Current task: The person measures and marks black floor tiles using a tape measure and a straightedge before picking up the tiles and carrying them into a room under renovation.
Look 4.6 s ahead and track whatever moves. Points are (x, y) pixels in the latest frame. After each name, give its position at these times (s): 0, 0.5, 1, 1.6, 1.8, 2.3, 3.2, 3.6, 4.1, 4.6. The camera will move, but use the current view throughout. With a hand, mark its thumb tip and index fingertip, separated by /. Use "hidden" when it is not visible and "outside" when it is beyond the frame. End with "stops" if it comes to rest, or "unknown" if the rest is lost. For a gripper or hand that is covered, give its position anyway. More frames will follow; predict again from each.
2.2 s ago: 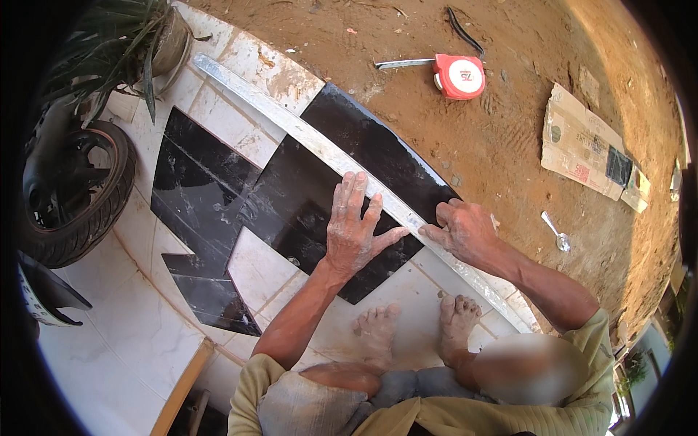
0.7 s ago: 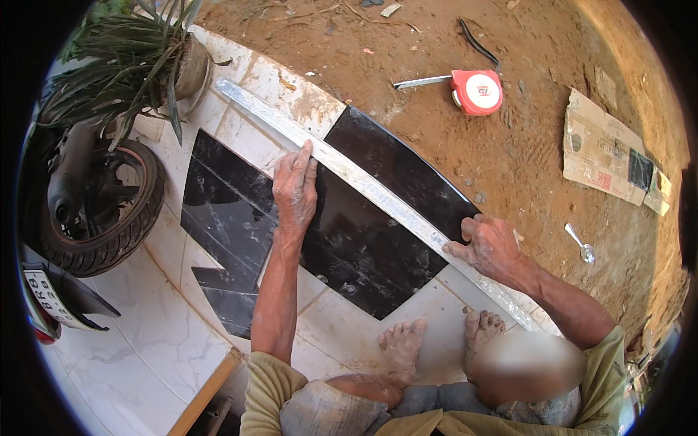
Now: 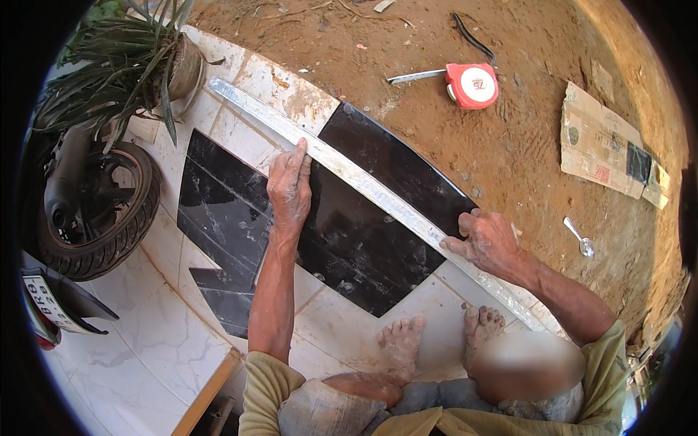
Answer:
red tape measure: (472, 86) (472, 86) (472, 86) (472, 86) (472, 86) (472, 86) (468, 88) (445, 74) (364, 82) (363, 86)
left hand: (310, 160)/(306, 140) (310, 157)/(308, 140) (309, 157)/(308, 140) (309, 156)/(309, 140) (308, 158)/(307, 141) (401, 225)/(361, 182) unknown
right hand: (449, 246)/(471, 238) (449, 246)/(470, 237) (450, 247)/(471, 238) (450, 247)/(472, 239) (449, 247)/(471, 239) (447, 246)/(470, 238) (472, 108)/(469, 56) (454, 98)/(434, 53) (386, 94)/(359, 70) (391, 98)/(355, 73)

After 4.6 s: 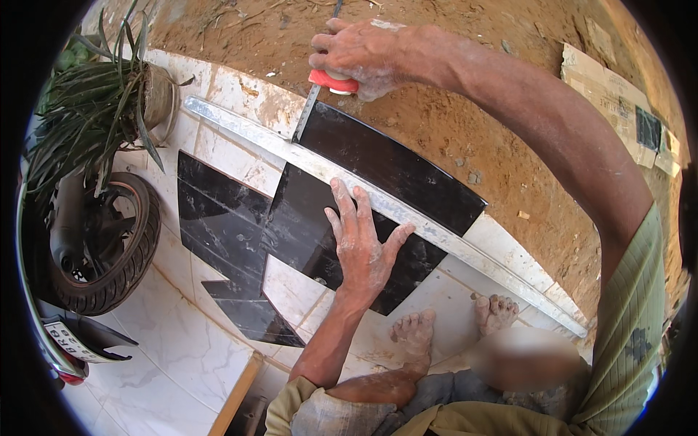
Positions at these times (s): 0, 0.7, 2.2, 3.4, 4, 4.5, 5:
long metal straightedge: (404, 215) (404, 215) (404, 215) (404, 215) (410, 222) (417, 229) (421, 230)
red tape measure: (335, 80) (424, 42) (490, 180) (498, 184) stops
right hand: (368, 86)/(324, 66) (441, 65)/(426, 36) (504, 185)/(487, 163) (510, 185)/(496, 166) stops

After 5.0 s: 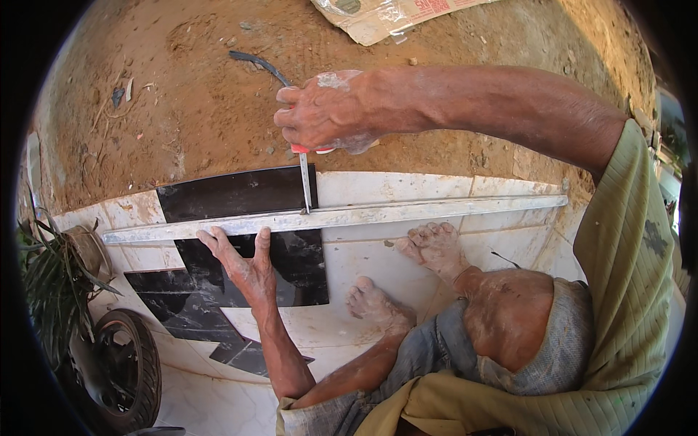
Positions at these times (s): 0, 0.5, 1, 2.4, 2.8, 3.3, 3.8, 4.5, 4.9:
red tape measure: (311, 148) (307, 138) (330, 97) (332, 83) stops
metal spoon: hidden hidden (488, 85) hidden (412, 90) (334, 121) (316, 140) (206, 162) (193, 166)
right hand: (336, 131)/(311, 127) (340, 124)/(306, 113) (353, 96)/(324, 74) (457, 87)/(457, 80) (427, 99)/(418, 96) (341, 124)/(336, 140) (328, 141)/(333, 157) (194, 210)/(192, 200) (183, 206)/(186, 199)

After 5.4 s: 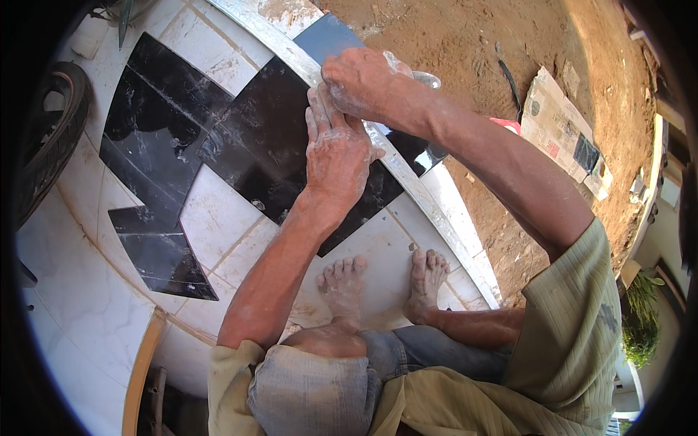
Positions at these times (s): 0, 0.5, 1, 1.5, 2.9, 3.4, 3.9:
long metal straightedge: (382, 147) (382, 147) (382, 147) (382, 147) (382, 147) (382, 147) (411, 141)
metal spoon: (417, 77) (510, 224) (397, 37) (435, 101) (443, 117) (518, 208) (448, 208)
left hand: (380, 150)/(345, 97) (376, 147)/(338, 98) (381, 150)/(344, 100) (371, 146)/(337, 99) (371, 147)/(338, 97) (365, 141)/(328, 90) (283, 173)/(246, 149)
right hand: (338, 93)/(333, 82) (464, 226)/(467, 220) (327, 40)/(331, 40) (356, 119)/(358, 112) (372, 136)/(368, 129) (465, 221)/(468, 204) (450, 217)/(459, 200)

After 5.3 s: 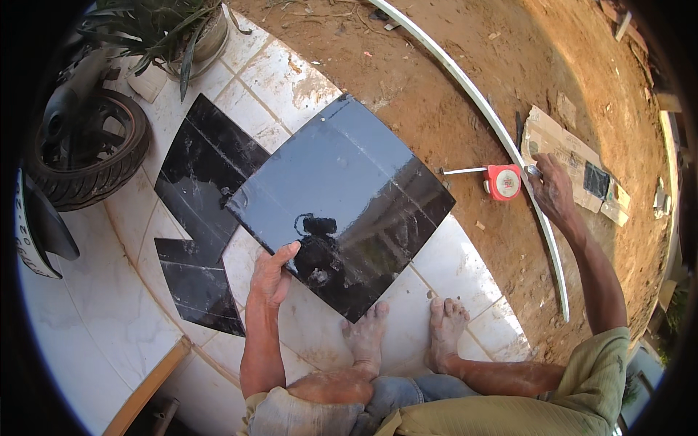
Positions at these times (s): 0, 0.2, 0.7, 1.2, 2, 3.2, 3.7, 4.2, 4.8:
long metal straightedge: (502, 133) (505, 131) (486, 113) stops
metal spoon: (532, 171) (528, 177) (495, 178) (519, 254) (408, 216) hidden (238, 182) hidden hidden
glossy black tile: (341, 202) (350, 203) (350, 220) (307, 312) (258, 403) (319, 395) (309, 400) outside outside
glossy black tile: (207, 172) (207, 172) (207, 172) (207, 172) (207, 172) (207, 172) (201, 201) (132, 244) hidden
left hand: (296, 244)/(290, 225) (301, 252)/(296, 233) (307, 289)/(314, 268) (277, 388)/(278, 374) outside outside outside outside unknown
right hand: (534, 172)/(536, 157) (530, 180)/(528, 161) (488, 180)/(485, 167) (507, 254)/(507, 251) (408, 239)/(412, 235) (254, 119)/(262, 117) (206, 173)/(213, 167) (138, 227)/(146, 250) unknown

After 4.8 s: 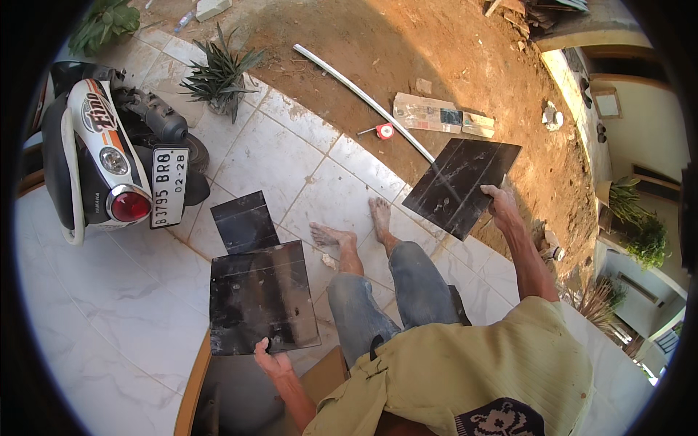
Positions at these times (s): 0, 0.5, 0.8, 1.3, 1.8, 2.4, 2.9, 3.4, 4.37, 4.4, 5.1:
metal spoon: hidden hidden hidden hidden (441, 212) (429, 205) (452, 167) (416, 180) (413, 189) (410, 190) (391, 190)
glossy black tile: (262, 298) (343, 239) (354, 236) (336, 231) (332, 231) (324, 224) (318, 230) (306, 251) (347, 226) (346, 226) (341, 236)
glossy black tile: (462, 185) (432, 201) (416, 202) (428, 191) (402, 197) (375, 209) (388, 195) (363, 222) (360, 226) (359, 226) (352, 236)
left hand: (266, 340)/(261, 328) (344, 269)/(340, 269) (358, 260)/(356, 257) (350, 262)/(340, 254) (332, 260)/(331, 256) (339, 254)/(338, 244) (310, 255)/(309, 246) (314, 261)/(320, 250) (321, 265)/(320, 243) (324, 266)/(320, 243) (322, 280)/(319, 260)
right hand: (483, 188)/(487, 195) (460, 215)/(464, 215) (456, 211)/(454, 206) (455, 197)/(454, 197) (438, 204)/(437, 199) (414, 218)/(413, 208) (442, 191)/(429, 169) (416, 206)/(393, 185) (408, 213)/(400, 197) (405, 214)/(397, 198) (378, 201)/(381, 200)

